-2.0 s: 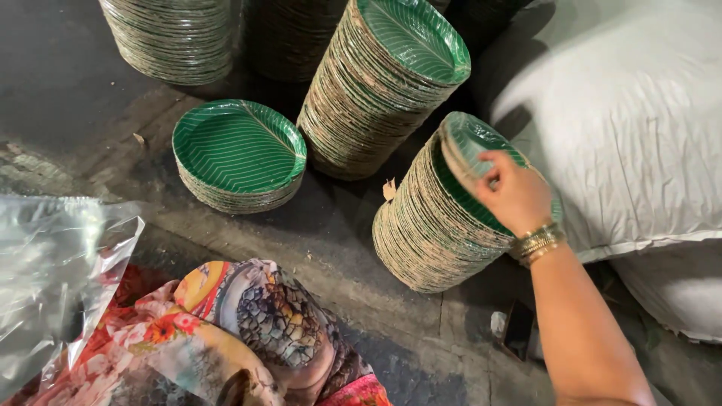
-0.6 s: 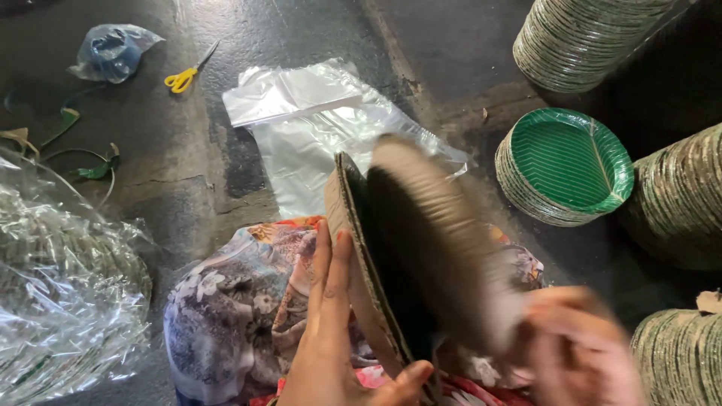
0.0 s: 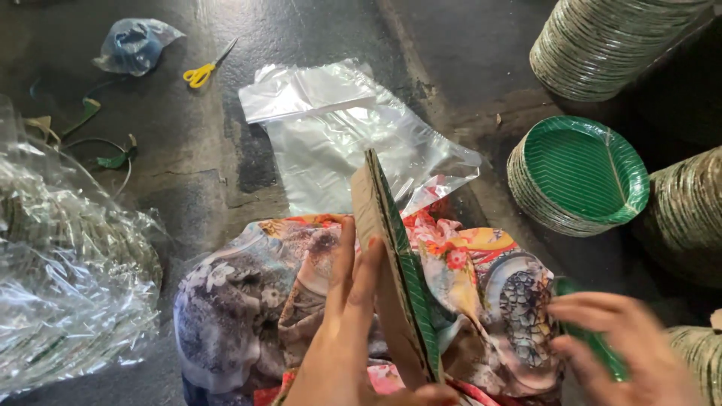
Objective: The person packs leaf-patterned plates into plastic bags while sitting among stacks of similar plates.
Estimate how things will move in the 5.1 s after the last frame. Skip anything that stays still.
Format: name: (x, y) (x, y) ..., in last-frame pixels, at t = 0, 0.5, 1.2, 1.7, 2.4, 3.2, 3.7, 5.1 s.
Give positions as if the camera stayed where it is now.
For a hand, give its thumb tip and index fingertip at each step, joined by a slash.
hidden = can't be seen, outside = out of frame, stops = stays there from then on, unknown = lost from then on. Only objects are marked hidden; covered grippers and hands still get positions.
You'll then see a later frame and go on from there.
bunch of green leaf-patterned plates: (397, 271) (400, 271) (350, 261) (283, 222) (391, 268) (395, 272) (394, 270) (421, 264)
single green leaf-patterned plate: (592, 336) (579, 320) stops
small bunch of green leaf-patterned plates: (584, 169) (584, 169) (584, 169) (584, 169) (580, 162) (578, 157) (584, 138) (443, 262)
left hand: (444, 389)/(371, 242) (402, 347)/(392, 273) (322, 345)/(288, 248) (202, 285)/(168, 240) (328, 264)/(319, 221) (332, 269)/(326, 230) (331, 268)/(324, 227) (423, 336)/(424, 265)
right hand: (569, 347)/(569, 315) (441, 384)/(416, 344) (583, 327)/(577, 291) (574, 367)/(569, 352) (540, 199)/(550, 186) (559, 192)/(566, 177) (586, 179)/(579, 173) (441, 300)/(464, 290)

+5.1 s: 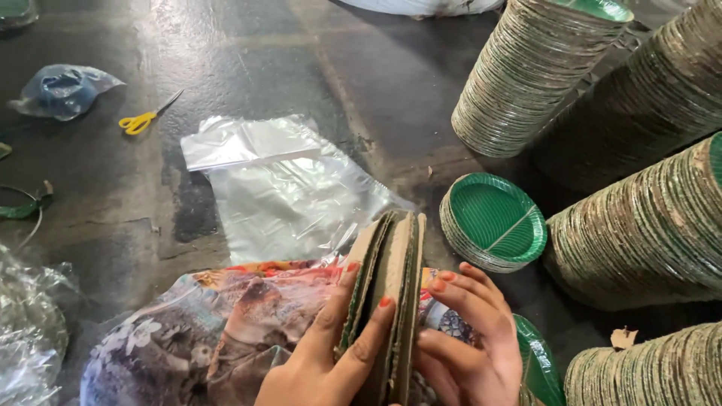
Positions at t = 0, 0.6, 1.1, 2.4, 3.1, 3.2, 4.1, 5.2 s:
bunch of green leaf-patterned plates: (381, 304) (397, 302) (400, 307) (187, 327) stops
small bunch of green leaf-patterned plates: (404, 299) (422, 300) (421, 303) hidden hidden hidden hidden hidden
clear plastic bag: (299, 203) (299, 203) (299, 203) (313, 202) (341, 188) (340, 190) (328, 257) (324, 251)
left hand: (388, 378)/(386, 303) (371, 357)/(399, 312) (377, 368)/(398, 331) (273, 210)/(266, 194) (353, 241)/(332, 207) (333, 231)/(317, 210) (322, 218)/(321, 225) (303, 208)/(306, 199)
right hand: (404, 337)/(427, 322) (421, 329)/(450, 318) (388, 361)/(393, 339) (360, 224)/(363, 213) (370, 189)/(373, 162) (380, 187)/(382, 159) (341, 218)/(345, 226) (345, 219)/(336, 215)

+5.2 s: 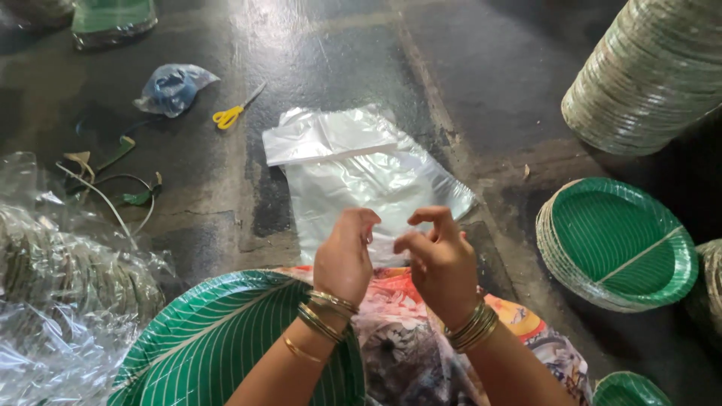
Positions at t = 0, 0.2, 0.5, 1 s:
clear plastic bag: (389, 265) (394, 251) (361, 228) (263, 243)
left hand: (366, 227)/(370, 217) (387, 230)/(372, 202) (265, 214)/(262, 191) (175, 268)/(196, 222)
right hand: (414, 243)/(403, 240) (423, 247)/(405, 206) (451, 233)/(447, 188) (359, 249)/(322, 217)

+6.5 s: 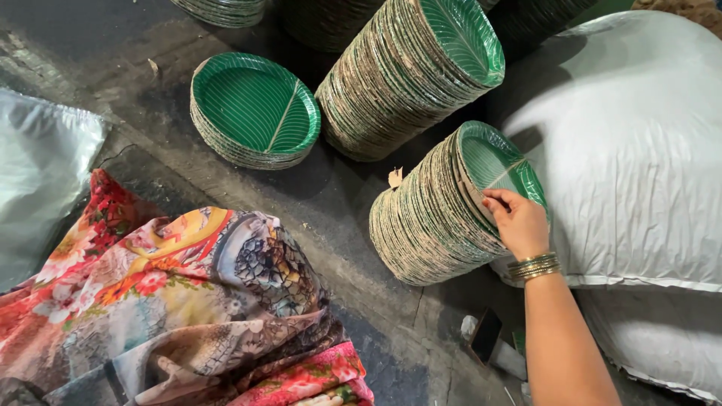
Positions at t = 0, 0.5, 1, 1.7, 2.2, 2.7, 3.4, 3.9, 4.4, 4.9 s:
bunch of green leaf-patterned plates: (500, 175) (498, 175) (383, 145) outside outside outside (89, 359) (99, 353) outside outside
small bunch of green leaf-patterned plates: (257, 104) (257, 104) (257, 104) (257, 104) (257, 104) (257, 104) (263, 96) (255, 84) outside outside
right hand: (488, 200)/(487, 192) (469, 209)/(473, 196) (455, 246)/(480, 226) (244, 402)/(182, 387) (276, 279)/(251, 221) (318, 335)/(287, 318) (252, 147)/(254, 129) (261, 123)/(256, 102) (198, 374)/(187, 379) outside

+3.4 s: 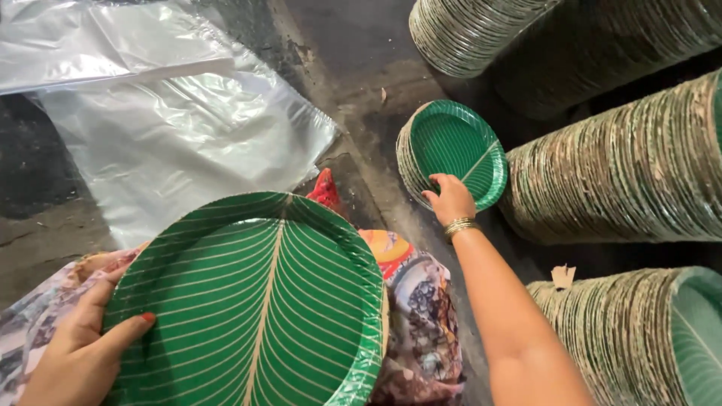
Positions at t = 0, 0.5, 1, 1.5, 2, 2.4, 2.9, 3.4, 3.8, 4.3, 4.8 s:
bunch of green leaf-patterned plates: (250, 302) (249, 296) outside outside hidden hidden hidden hidden outside outside outside
small bunch of green leaf-patterned plates: (457, 155) (458, 145) (252, 304) (269, 403) outside outside outside outside hidden hidden hidden
clear plastic bag: (180, 152) (180, 152) (180, 152) (180, 152) (180, 152) (180, 152) (180, 152) (180, 152) (180, 152) (180, 152) (209, 138)
left hand: (150, 320)/(151, 266) (154, 320)/(154, 271) (145, 324)/(139, 265) outside/(133, 396) outside outside outside/(342, 404) outside/(326, 370) outside (128, 209)/(103, 161) (106, 145)/(97, 126)
right hand: (424, 192)/(433, 177) (445, 177)/(449, 158) (360, 393)/(360, 397) outside outside outside outside outside outside outside (238, 206)/(248, 185)

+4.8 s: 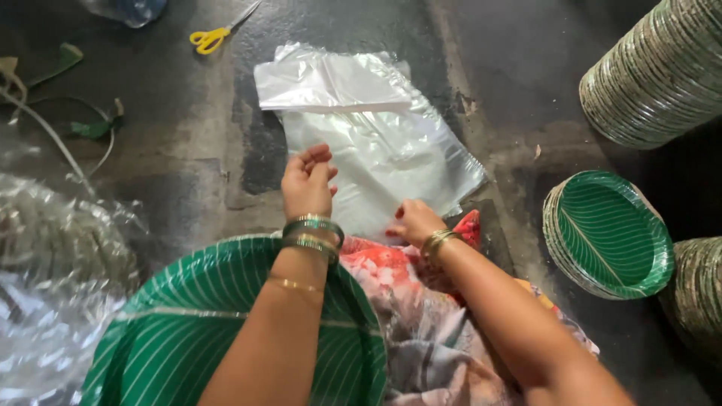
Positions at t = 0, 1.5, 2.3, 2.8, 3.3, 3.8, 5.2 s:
clear plastic bag: (384, 169) (410, 207) (379, 210) (407, 227) (411, 230) (403, 239) (422, 211)
left hand: (325, 164)/(323, 148) (404, 200)/(410, 203) (378, 174)/(379, 152) (424, 210)/(425, 217) (421, 205)/(407, 222) (429, 235)/(407, 228) (217, 167)/(263, 163)
right hand: (387, 229)/(397, 213) (442, 206)/(440, 198) (393, 226)/(411, 211) (453, 203)/(446, 220) (455, 203)/(448, 222) (427, 229)/(434, 190) (506, 215)/(493, 166)

